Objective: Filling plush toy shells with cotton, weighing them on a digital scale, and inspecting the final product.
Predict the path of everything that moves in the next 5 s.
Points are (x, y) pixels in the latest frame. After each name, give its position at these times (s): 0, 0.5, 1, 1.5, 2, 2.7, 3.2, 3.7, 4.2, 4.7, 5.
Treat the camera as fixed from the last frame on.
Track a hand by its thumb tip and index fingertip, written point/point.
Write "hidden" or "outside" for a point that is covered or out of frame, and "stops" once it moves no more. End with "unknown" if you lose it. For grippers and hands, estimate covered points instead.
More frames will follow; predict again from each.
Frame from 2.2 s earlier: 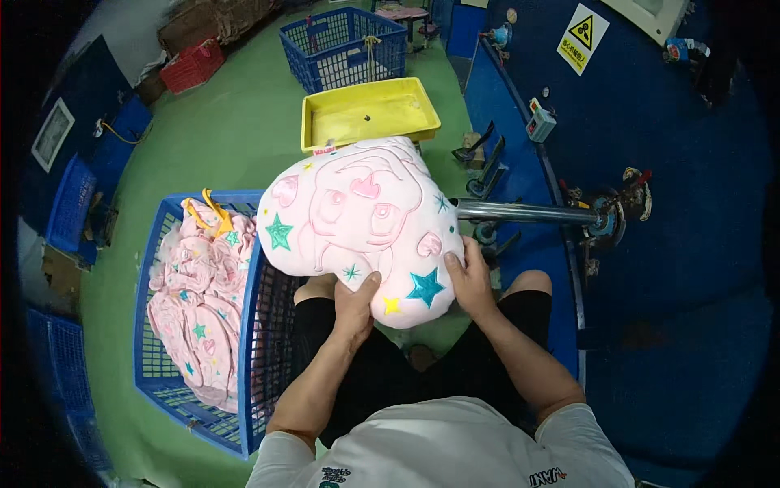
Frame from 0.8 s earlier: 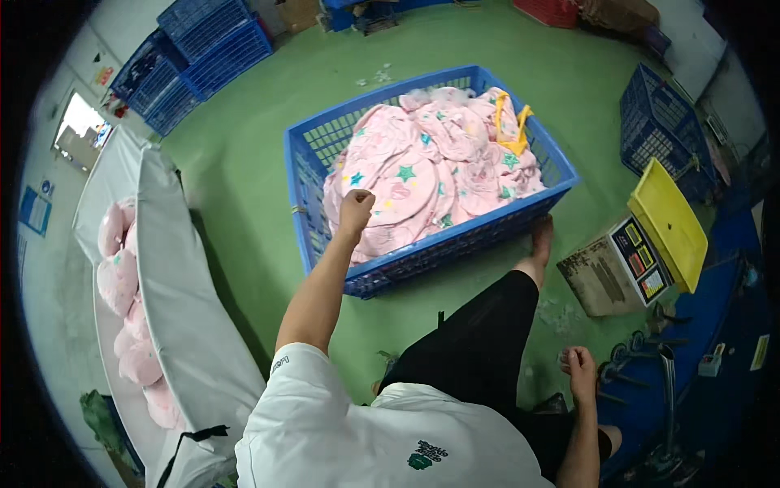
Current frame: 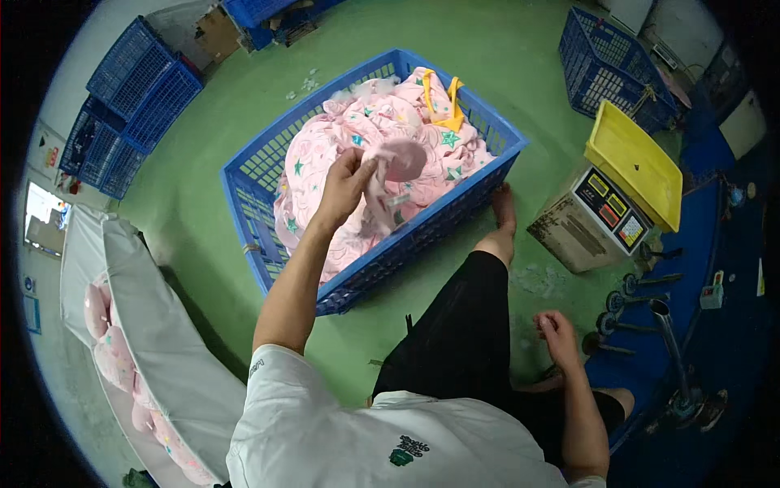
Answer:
pink star-patterned plush pillow: (380, 189) (621, 235) (602, 291) (601, 317) (610, 312) (609, 310) (620, 317) (627, 367) (656, 328) (662, 303) (653, 311)
left hand: (372, 171)/(372, 171) (605, 174)/(605, 176) (607, 239)/(610, 243) (570, 325)/(568, 311) (589, 303)/(586, 305) (651, 286)/(646, 292) (661, 298)/(652, 292) (652, 289)/(653, 259) (641, 282)/(639, 263) (643, 276)/(646, 237) (627, 275)/(624, 237)
right hand: (543, 320)/(538, 320) (551, 341)/(567, 294) (552, 318)/(553, 314) (615, 290)/(611, 285) (618, 296)/(610, 292) (633, 296)/(628, 285) (626, 311)/(612, 303) (674, 405)/(667, 401) (702, 324)/(696, 335) (701, 320)/(696, 331) (695, 318)/(691, 329)

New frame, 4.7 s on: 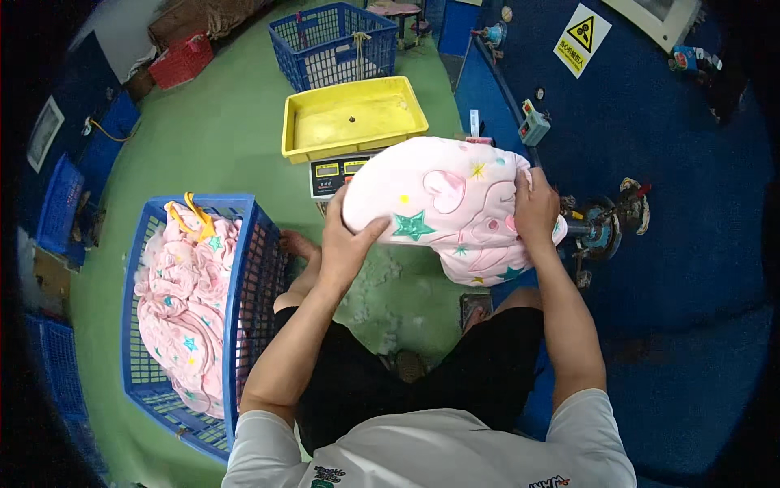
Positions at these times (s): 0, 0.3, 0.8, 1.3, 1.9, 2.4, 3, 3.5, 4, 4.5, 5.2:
pink star-patterned plush pillow: (448, 205) (447, 220) (444, 220) (442, 218) (442, 226) (438, 226) (407, 255) (438, 273) (437, 269) (431, 268) (414, 182)
left hand: (389, 215)/(364, 181) (381, 226)/(356, 198) (372, 230)/(348, 200) (363, 189)/(352, 160) (362, 252)/(345, 219) (350, 235)/(335, 204) (371, 248)/(371, 194) (415, 267)/(397, 218) (395, 327)/(394, 303) (365, 322)/(366, 298) (389, 209)/(384, 201)
right hand: (520, 168)/(528, 180) (509, 174)/(519, 185) (500, 178)/(510, 188) (515, 162)/(519, 177) (503, 170)/(507, 184) (498, 167)/(504, 180) (418, 195)/(431, 189) (436, 240)/(454, 202) (433, 234)/(458, 211) (446, 188)/(464, 191) (472, 173)/(492, 182)

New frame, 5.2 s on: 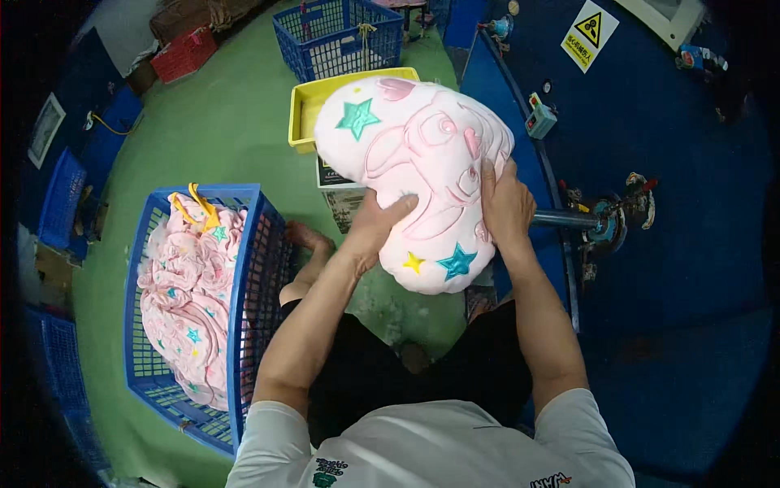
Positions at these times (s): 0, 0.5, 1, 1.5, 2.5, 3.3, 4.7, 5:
pink star-patterned plush pillow: (427, 171) (454, 136) (418, 172) (417, 151) (323, 157) (376, 89) (342, 110) (317, 227)
left hand: (400, 198)/(394, 190) (440, 155)/(431, 129) (423, 236)/(406, 204) (394, 199)/(384, 163) (301, 202)/(305, 182) (354, 245)/(355, 245) (324, 159)/(327, 156) (317, 261)/(330, 250)
right hand: (483, 164)/(502, 174) (494, 167)/(508, 180) (489, 174)/(505, 170) (484, 184)/(499, 171) (432, 214)/(443, 207) (440, 219)/(438, 202) (395, 132)/(410, 115) (392, 280)/(409, 246)

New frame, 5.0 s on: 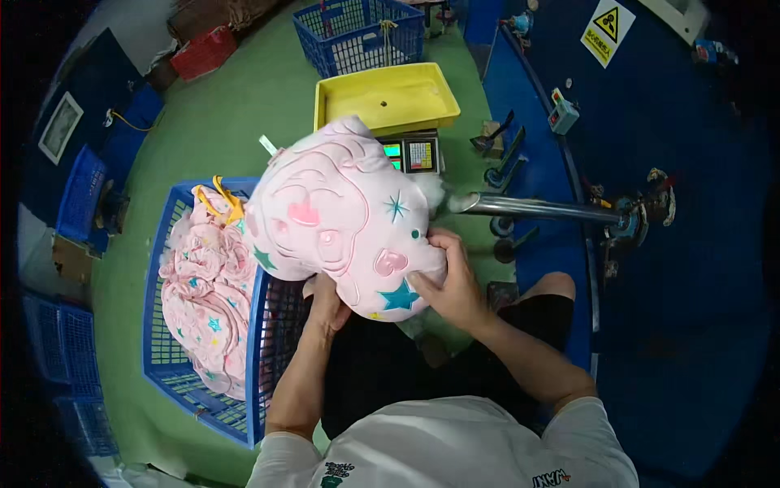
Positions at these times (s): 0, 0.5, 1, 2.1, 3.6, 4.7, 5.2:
pink star-patterned plush pillow: (341, 220) (385, 212) (422, 191) (383, 183) (295, 305) (291, 310) (315, 317)
left hand: (341, 254)/(354, 244) (365, 249)/(379, 241) (429, 232)/(427, 223) (367, 220)/(368, 212) (322, 318)/(295, 280) (321, 327)/(295, 283) unknown
right hand: (414, 273)/(431, 240) (428, 282)/(449, 250) (486, 264)/(500, 247) (438, 261)/(449, 264) (356, 287)/(351, 296) (350, 277)/(343, 293) (377, 333)/(381, 340)

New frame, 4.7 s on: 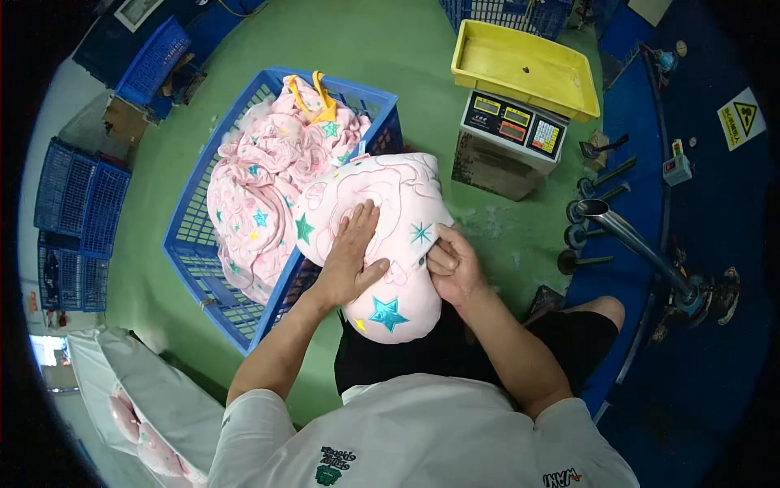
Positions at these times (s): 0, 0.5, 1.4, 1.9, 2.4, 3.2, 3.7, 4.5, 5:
pink star-patterned plush pillow: (375, 238) (387, 252) (196, 287) outside hidden hidden hidden hidden hidden
pink star-patterned plush pillow: (247, 216) (247, 216) (247, 216) (247, 216) (246, 217) (249, 215) (260, 189) (524, 228) (532, 225)
right hand: (446, 225)/(432, 240) (444, 294)/(442, 301) (449, 229)/(448, 203) (478, 229)/(473, 227) (518, 277)/(514, 279) (514, 282)/(511, 282) (447, 251)/(446, 235) (553, 246)/(555, 230) (555, 250)/(546, 238)

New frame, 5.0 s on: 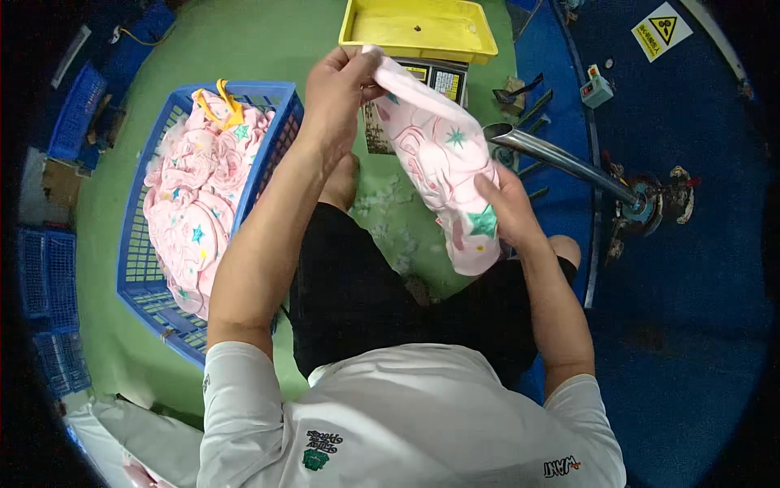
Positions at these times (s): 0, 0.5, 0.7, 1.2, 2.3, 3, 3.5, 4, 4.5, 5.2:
pink star-patterned plush pillow: (441, 165) (423, 218) (433, 216) (448, 154) (460, 127) (515, 183) (531, 172) (521, 137) stops
left hand: (377, 61)/(381, 64) (438, 289)/(433, 283) (410, 205)/(405, 207) (432, 162)/(430, 168) (505, 105)/(495, 114) (456, 123)/(445, 108) (480, 149)/(466, 116) (451, 110)/(435, 86) (449, 106)/(439, 73) (451, 110)/(427, 65)
right hand: (475, 186)/(465, 178) (440, 189)/(425, 193) (435, 194)/(424, 197) (460, 177)/(446, 172) (492, 144)/(479, 134) (557, 202)/(555, 194) (581, 140)/(590, 142) (603, 136)/(604, 150) (600, 136)/(601, 149) (602, 130)/(601, 145)

